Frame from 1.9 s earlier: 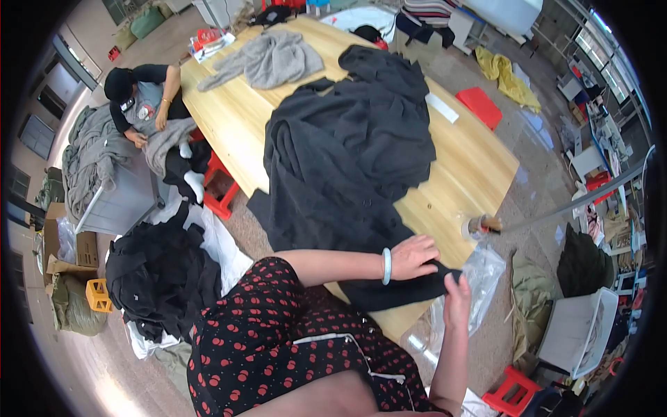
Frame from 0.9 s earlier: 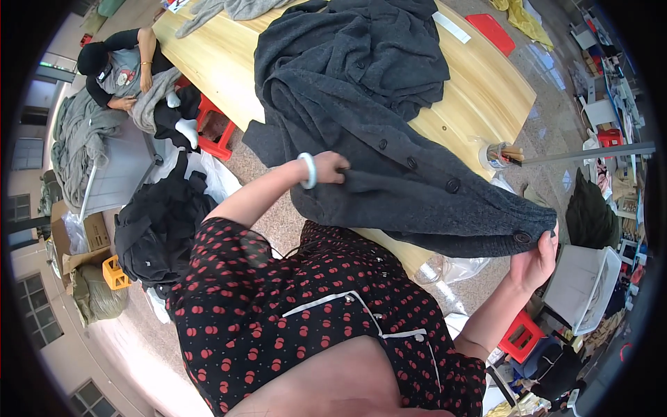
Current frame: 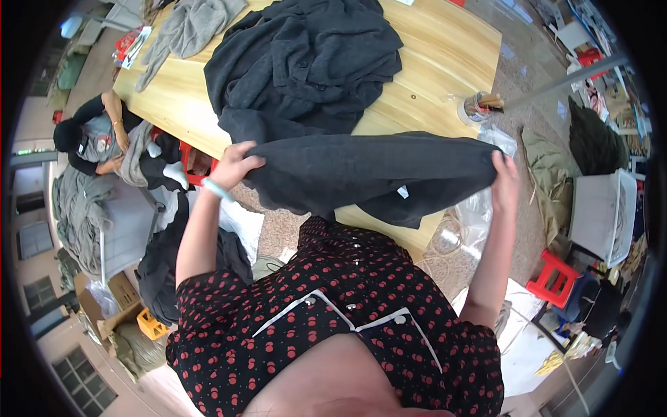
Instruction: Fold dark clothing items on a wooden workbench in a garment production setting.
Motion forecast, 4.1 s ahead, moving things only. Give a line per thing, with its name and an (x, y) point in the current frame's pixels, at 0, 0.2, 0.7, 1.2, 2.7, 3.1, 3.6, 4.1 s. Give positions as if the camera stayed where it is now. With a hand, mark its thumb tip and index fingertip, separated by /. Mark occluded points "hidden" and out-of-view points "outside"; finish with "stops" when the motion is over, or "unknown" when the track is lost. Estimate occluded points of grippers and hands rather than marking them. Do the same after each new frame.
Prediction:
dark gray buttoned cardigan: (349, 172) (343, 174) (351, 186) (356, 187) (372, 198) (344, 198) (347, 186) (339, 180)
left hand: (261, 161)/(260, 158) (296, 155)/(290, 143) (394, 151)/(387, 147) (409, 170)/(404, 161) (410, 167)/(407, 164) (407, 163)/(407, 163) (401, 153)/(393, 153) (370, 149)/(363, 146)
right hand: (498, 152)/(493, 147) (460, 160)/(462, 157) (413, 170)/(417, 161) (413, 173)/(412, 167) (418, 170)/(421, 171) (424, 165)/(422, 165) (420, 162)/(422, 158) (373, 172)/(375, 165)

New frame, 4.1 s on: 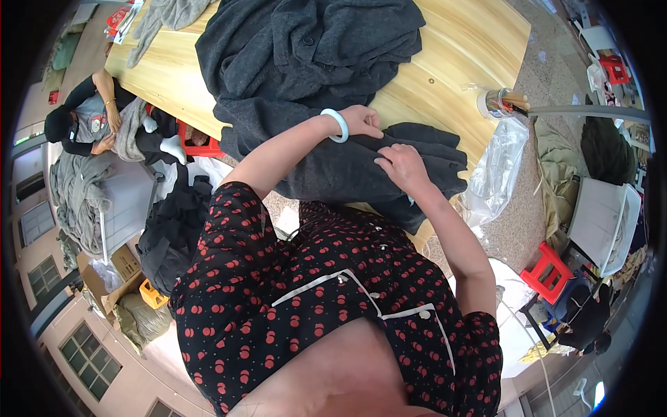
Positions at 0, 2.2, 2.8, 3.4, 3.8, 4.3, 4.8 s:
dark gray buttoned cardigan: (344, 167) (345, 185) (341, 173) (319, 177) (310, 171) (316, 168) (315, 167)
left hand: (379, 135)/(372, 130) (378, 143)/(375, 141) (366, 134)/(356, 131) (338, 142)/(331, 135) (334, 145)/(332, 136) (337, 135)/(335, 138) (336, 141)/(331, 140)
right hand: (381, 162)/(383, 154) (394, 151)/(391, 145) (389, 141)/(392, 134) (342, 163)/(346, 153) (341, 157)/(343, 152) (342, 151)/(341, 149) (341, 150)/(346, 148)

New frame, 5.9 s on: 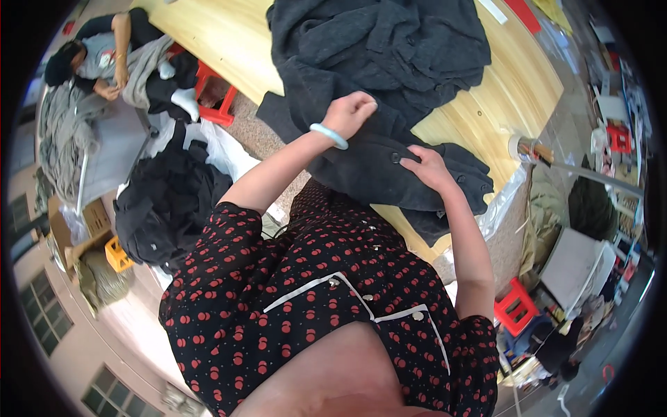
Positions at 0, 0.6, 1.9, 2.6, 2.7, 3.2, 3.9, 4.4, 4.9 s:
dark gray buttoned cardigan: (370, 167) (356, 229) (160, 208) (160, 208) (160, 208) hidden hidden hidden hidden
dark gray buttoned cardigan: (391, 50) (391, 50) (361, 48) (379, 53) (380, 54) (375, 62) (384, 64) (339, 44) (352, 76)
left hand: (372, 113)/(370, 109) (352, 224)/(347, 201) (278, 156)/(277, 152) (330, 73)/(345, 85) (342, 71)/(356, 80) (346, 66)/(360, 87) (439, 32)/(442, 32) (180, 44)/(192, 36) (406, 74)/(423, 84)
right hand: (404, 161)/(404, 150) (365, 218)/(349, 196) (401, 40)/(424, 28) (380, 122)/(380, 105) (375, 143)/(375, 123) (383, 121)/(387, 118) (403, 133)/(416, 127) (416, 94)/(416, 91) (382, 158)/(400, 164)

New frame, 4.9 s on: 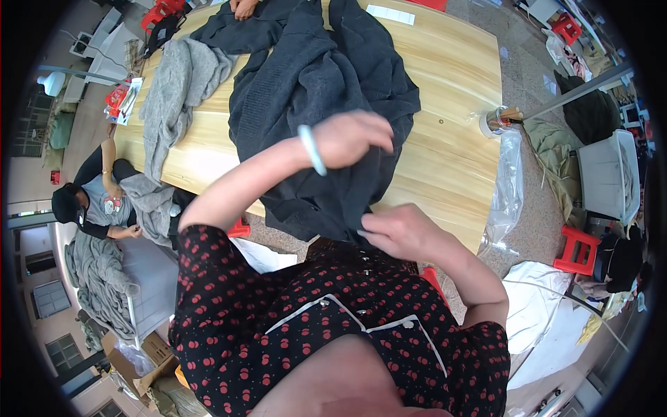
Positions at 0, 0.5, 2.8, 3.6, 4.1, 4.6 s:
dark gray buttoned cardigan: (318, 172) (336, 159) (331, 139) (346, 128) (360, 132) (364, 137)
left hand: (358, 145)/(375, 145) (335, 99)/(342, 98) (178, 105)/(183, 102) (392, 127)/(396, 126) (403, 155)/(412, 141) (418, 161)/(428, 141)
right hand: (370, 228)/(386, 225) (434, 281)/(441, 276) (411, 183)/(409, 173) (413, 196)/(414, 188) (431, 213)/(428, 210) (419, 229)/(416, 228)

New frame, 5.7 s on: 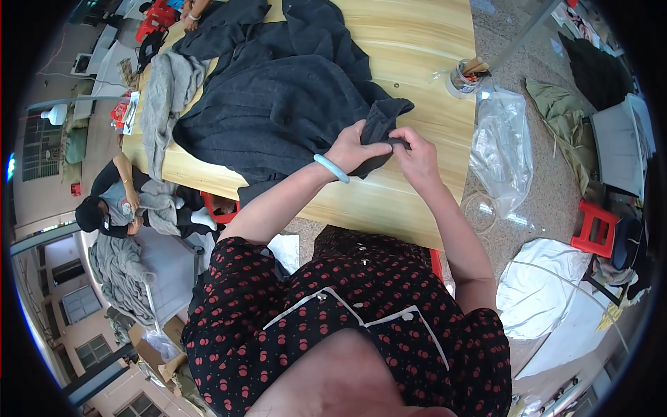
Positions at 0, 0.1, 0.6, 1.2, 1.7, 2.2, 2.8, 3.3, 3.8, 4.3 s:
dark gray buttoned cardigan: (281, 115) (283, 115) (279, 116) (276, 120) (276, 124) (278, 130) (287, 136) (303, 93) (272, 179) (326, 179)
left hand: (388, 146)/(382, 132) (384, 138)/(383, 134) (389, 130)/(389, 129) (390, 146)/(376, 137) (383, 142)/(377, 136) (387, 150)/(383, 130) (268, 161)/(269, 139) (288, 90)/(289, 75) (189, 172)/(193, 159) (268, 159)/(261, 146)
right hand: (397, 143)/(395, 135) (397, 143)/(395, 134) (400, 143)/(398, 134) (399, 141)/(397, 132) (406, 138)/(402, 131) (399, 153)/(397, 141) (466, 155)/(456, 131) (497, 163)/(489, 139) (526, 140)/(521, 138) (426, 148)/(429, 145)

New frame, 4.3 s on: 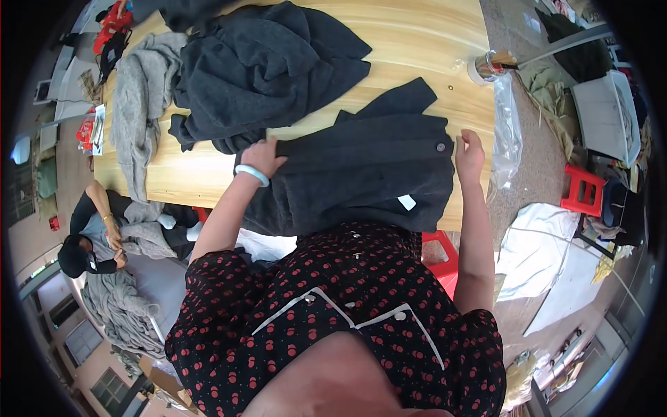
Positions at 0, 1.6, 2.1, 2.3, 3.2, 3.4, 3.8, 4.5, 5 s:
dark gray buttoned cardigan: (354, 175) (359, 182) (356, 188) (357, 189) (346, 182) (340, 185) (339, 190) (337, 181) (338, 181)
left hand: (284, 160)/(271, 146) (397, 148)/(388, 140) (392, 153)/(388, 146) (392, 154)/(390, 146) (351, 147)/(340, 139) (345, 154)/(343, 143) (353, 165)/(351, 154) (354, 142)/(350, 140) (355, 137)/(353, 141)
right hand: (458, 135)/(460, 133) (403, 152)/(406, 144) (405, 154)/(406, 153) (409, 155)/(406, 153) (382, 162)/(381, 152) (363, 174)/(366, 166) (364, 183)/(364, 177) (365, 154)/(360, 149) (363, 149)/(361, 141)

